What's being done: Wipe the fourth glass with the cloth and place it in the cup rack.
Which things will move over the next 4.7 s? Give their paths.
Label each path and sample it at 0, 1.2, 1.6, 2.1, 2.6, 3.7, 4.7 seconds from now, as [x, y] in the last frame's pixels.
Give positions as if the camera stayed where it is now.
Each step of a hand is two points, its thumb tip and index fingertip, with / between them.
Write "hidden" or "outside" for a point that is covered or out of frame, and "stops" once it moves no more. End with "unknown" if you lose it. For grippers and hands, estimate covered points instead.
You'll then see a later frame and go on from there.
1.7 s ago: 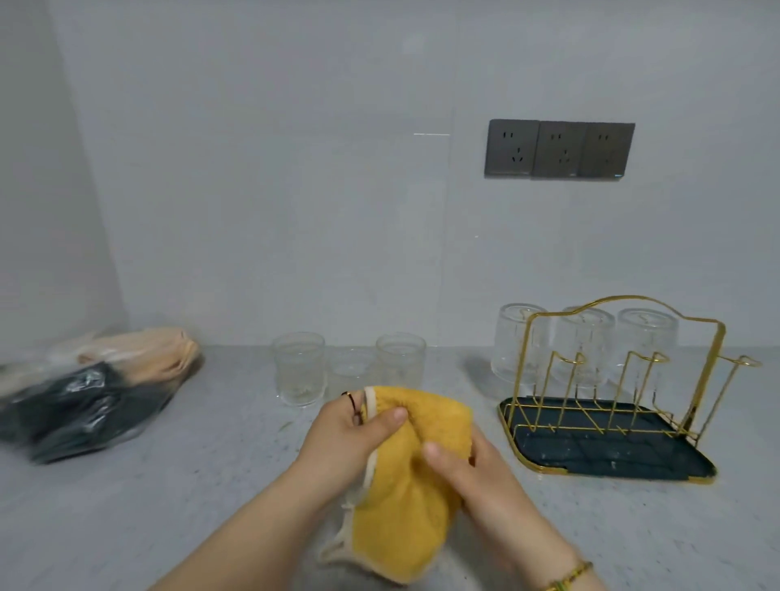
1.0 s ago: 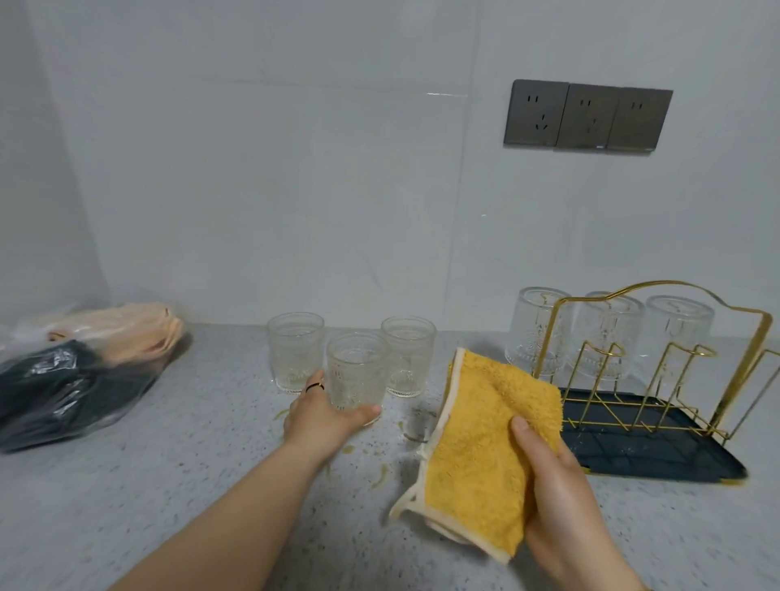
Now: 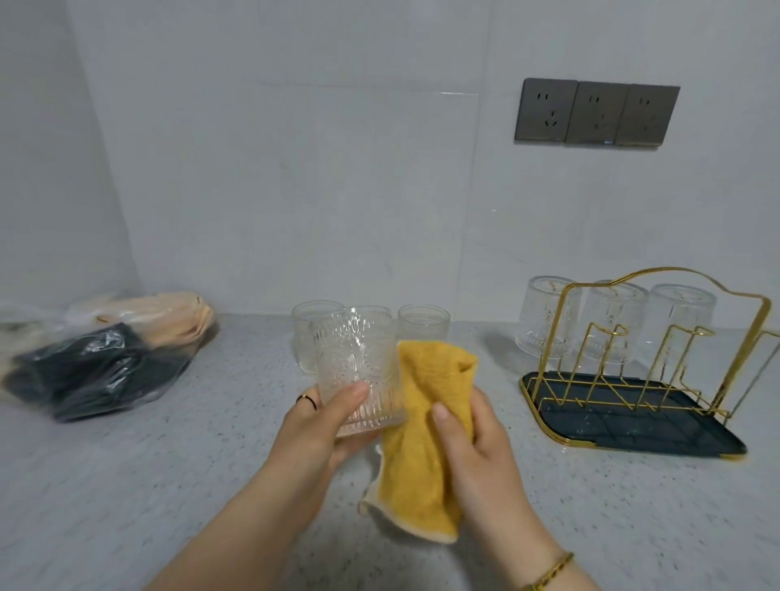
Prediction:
yellow cloth: [424, 445] [398, 458] [365, 470] [357, 459] [387, 479] [405, 473] [381, 490]
clear patterned glass: [360, 369] [357, 418] [328, 399] [327, 396] [350, 408] [355, 417] [332, 401]
left hand: [372, 390]/[367, 372] [370, 442]/[376, 421] [362, 426]/[357, 410] [351, 417]/[352, 409] [353, 421]/[366, 401] [365, 455]/[382, 418] [343, 414]/[362, 414]
right hand: [418, 396]/[419, 385] [372, 439]/[378, 375] [333, 468]/[354, 386] [332, 477]/[343, 389] [369, 436]/[378, 376] [393, 416]/[386, 389] [374, 426]/[362, 423]

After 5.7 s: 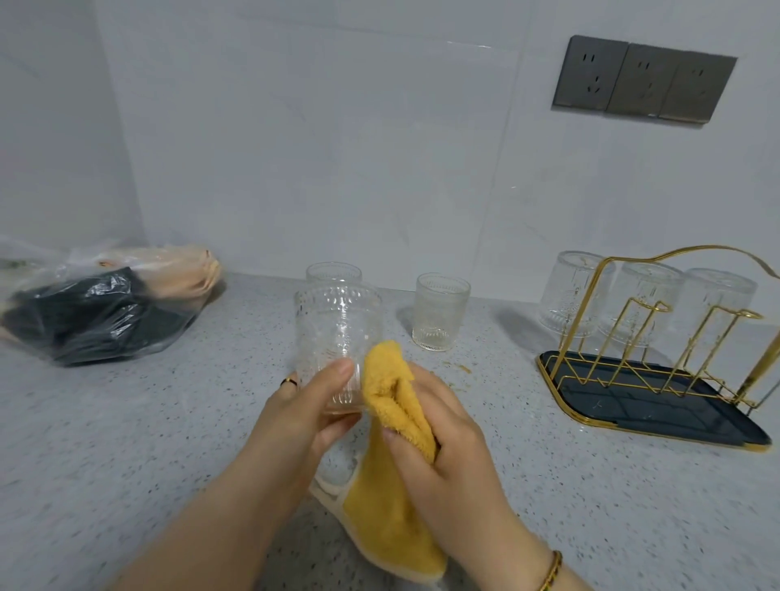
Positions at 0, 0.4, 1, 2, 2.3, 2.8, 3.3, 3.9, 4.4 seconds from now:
yellow cloth: [388, 469] [401, 465] [388, 430] [421, 437] [425, 432] [444, 402] [414, 420] [404, 464] [437, 424]
clear patterned glass: [338, 347] [355, 348] [344, 344] [367, 343] [380, 340] [385, 380] [363, 365] [342, 342] [383, 370]
left hand: [360, 363]/[359, 358] [367, 379]/[369, 356] [362, 346]/[363, 359] [360, 359]/[371, 353] [362, 369]/[376, 360] [403, 409]/[407, 382] [378, 385]/[392, 369] [339, 357]/[364, 353] [392, 400]/[405, 373]
right hand: [377, 420]/[360, 368] [390, 389]/[382, 394] [372, 433]/[368, 354] [404, 380]/[406, 377] [424, 393]/[411, 350] [425, 389]/[423, 327] [402, 403]/[394, 335] [398, 402]/[383, 390] [431, 383]/[421, 338]

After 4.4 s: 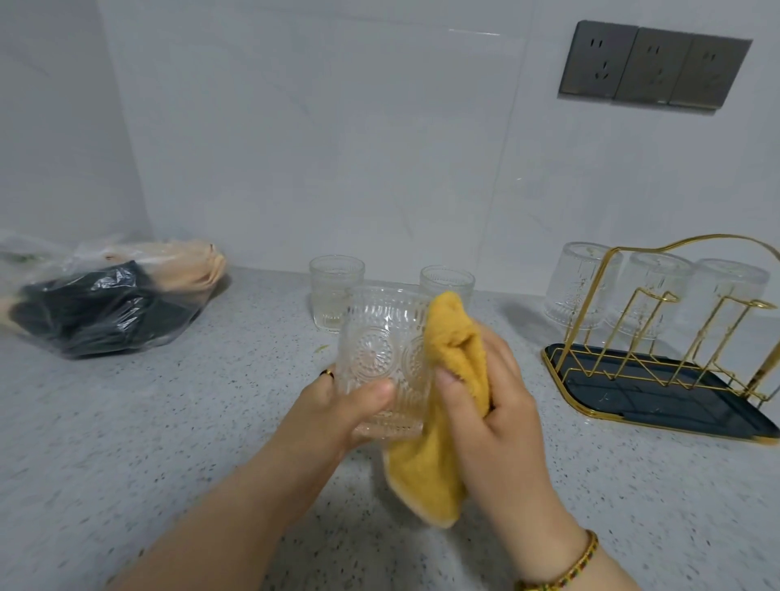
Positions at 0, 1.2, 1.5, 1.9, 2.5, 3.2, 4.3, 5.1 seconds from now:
yellow cloth: [439, 414] [495, 441] [491, 463] [473, 421] [443, 418] [414, 405] [424, 399] [418, 405]
clear patterned glass: [385, 361] [404, 415] [409, 428] [405, 409] [402, 417] [389, 403] [394, 394] [402, 398]
left hand: [393, 390]/[407, 365] [404, 472]/[401, 378] [412, 484]/[410, 386] [379, 448]/[420, 408] [402, 411]/[413, 401] [395, 389]/[393, 358] [377, 364]/[391, 390] [383, 422]/[382, 343]
right hand: [432, 373]/[422, 327] [467, 358]/[460, 384] [442, 385]/[434, 402] [463, 428]/[454, 384] [452, 366]/[453, 341] [392, 421]/[441, 300] [397, 414]/[428, 319] [428, 396]/[440, 323]

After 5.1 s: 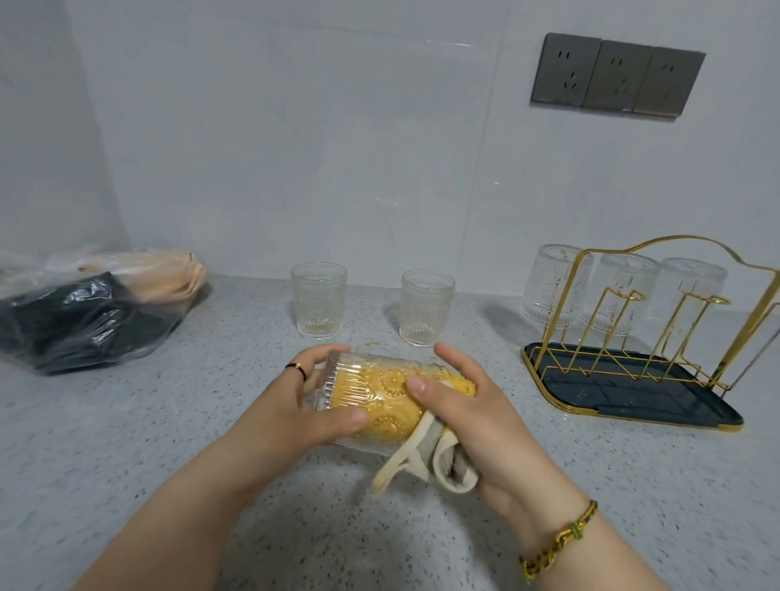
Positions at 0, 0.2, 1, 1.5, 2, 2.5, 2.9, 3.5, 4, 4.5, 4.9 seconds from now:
yellow cloth: [400, 408] [390, 400] [393, 401] [392, 387] [422, 381] [432, 364] [375, 442] [370, 453] [388, 439] [490, 331] [447, 369]
clear patterned glass: [384, 402] [366, 399] [377, 393] [358, 380] [324, 328] [345, 365] [315, 342] [309, 342] [317, 342] [401, 397] [394, 407]
left hand: [365, 427]/[364, 348] [373, 384]/[369, 384] [369, 406]/[365, 356] [332, 366]/[358, 357] [337, 358]/[310, 309] [393, 402]/[355, 357] [368, 382]/[323, 333] [359, 375]/[313, 331] [377, 396]/[326, 339] [410, 476]/[398, 349] [396, 480]/[395, 361]
right hand: [408, 399]/[420, 326] [364, 426]/[402, 318] [393, 392]/[429, 308] [378, 404]/[412, 317] [434, 360]/[432, 356] [439, 353]/[452, 335] [384, 422]/[383, 417] [388, 432]/[402, 427] [406, 423]/[408, 412] [496, 341]/[514, 311] [466, 338]/[431, 340]

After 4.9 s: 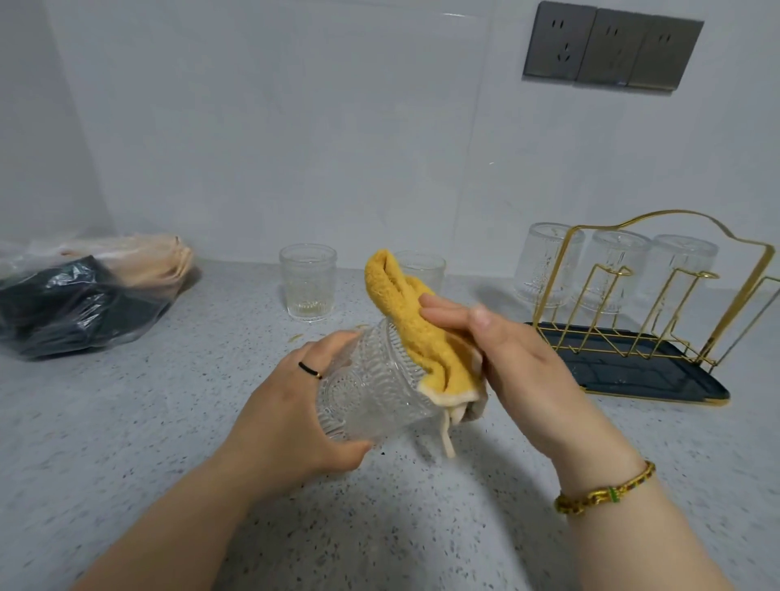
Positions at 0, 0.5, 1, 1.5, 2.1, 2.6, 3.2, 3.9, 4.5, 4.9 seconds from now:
yellow cloth: [429, 344] [445, 384] [423, 359] [413, 359] [406, 368] [415, 360] [415, 360] [431, 377] [433, 369] [563, 382]
clear patterned glass: [378, 384] [395, 413] [365, 391] [351, 389] [347, 401] [363, 394] [360, 386] [370, 367] [362, 362] [371, 366]
left hand: [380, 455]/[378, 338] [395, 484]/[408, 354] [333, 344]/[371, 395] [311, 330]/[362, 372] [327, 331]/[354, 377] [335, 341]/[362, 401] [333, 336]/[364, 370] [340, 336]/[355, 324] [340, 339]/[336, 323] [338, 348]/[325, 316]
right hand: [447, 313]/[413, 315] [413, 386]/[413, 339] [398, 351]/[414, 327] [388, 353]/[407, 327] [374, 368]/[394, 338] [392, 356]/[407, 331] [394, 352]/[410, 333] [411, 347]/[413, 356] [423, 335]/[405, 344] [608, 334]/[552, 340]

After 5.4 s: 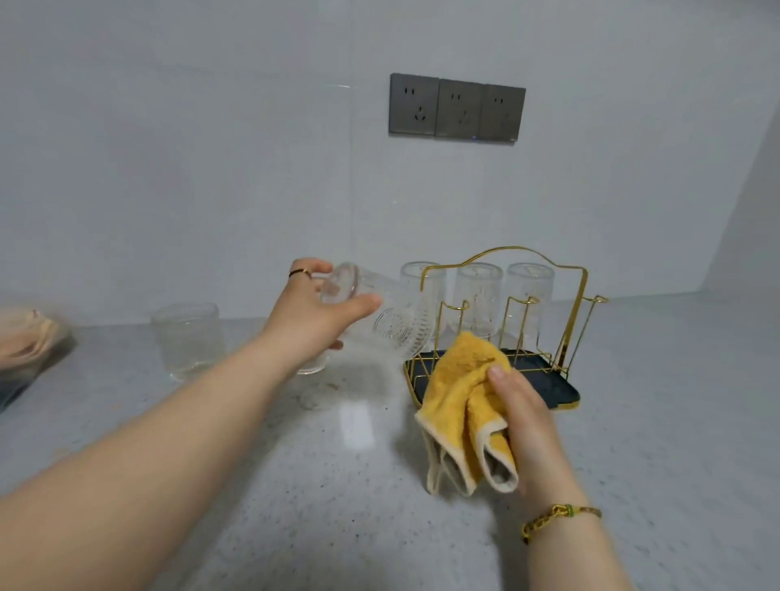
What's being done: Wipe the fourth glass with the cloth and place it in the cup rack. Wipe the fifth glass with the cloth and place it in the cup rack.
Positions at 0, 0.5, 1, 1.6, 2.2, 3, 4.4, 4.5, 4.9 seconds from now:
yellow cloth: [467, 408] [440, 429] [436, 434] [349, 449] [335, 429] [374, 405] [183, 469] [197, 494] [190, 437]
clear patterned glass: [380, 311] [459, 316] [445, 335] stops
clear patterned glass: [310, 362] [310, 362] [310, 362] [310, 362] [310, 362] [305, 331] [116, 407] [135, 416] [151, 422]
left hand: [375, 290]/[334, 263] [477, 303]/[452, 262] [465, 312]/[447, 283] [349, 411]/[346, 396] [300, 345]/[303, 347] [324, 346]/[281, 332] [109, 439]/[168, 397] [148, 449]/[176, 401] [155, 458]/[197, 413]
right hand: [483, 368]/[464, 365] [430, 384]/[436, 389] [435, 395]/[431, 395] [369, 429]/[343, 411] [357, 386]/[341, 391] [399, 366]/[380, 364] [174, 398]/[169, 392] [203, 411]/[188, 412] [172, 437]/[177, 378]

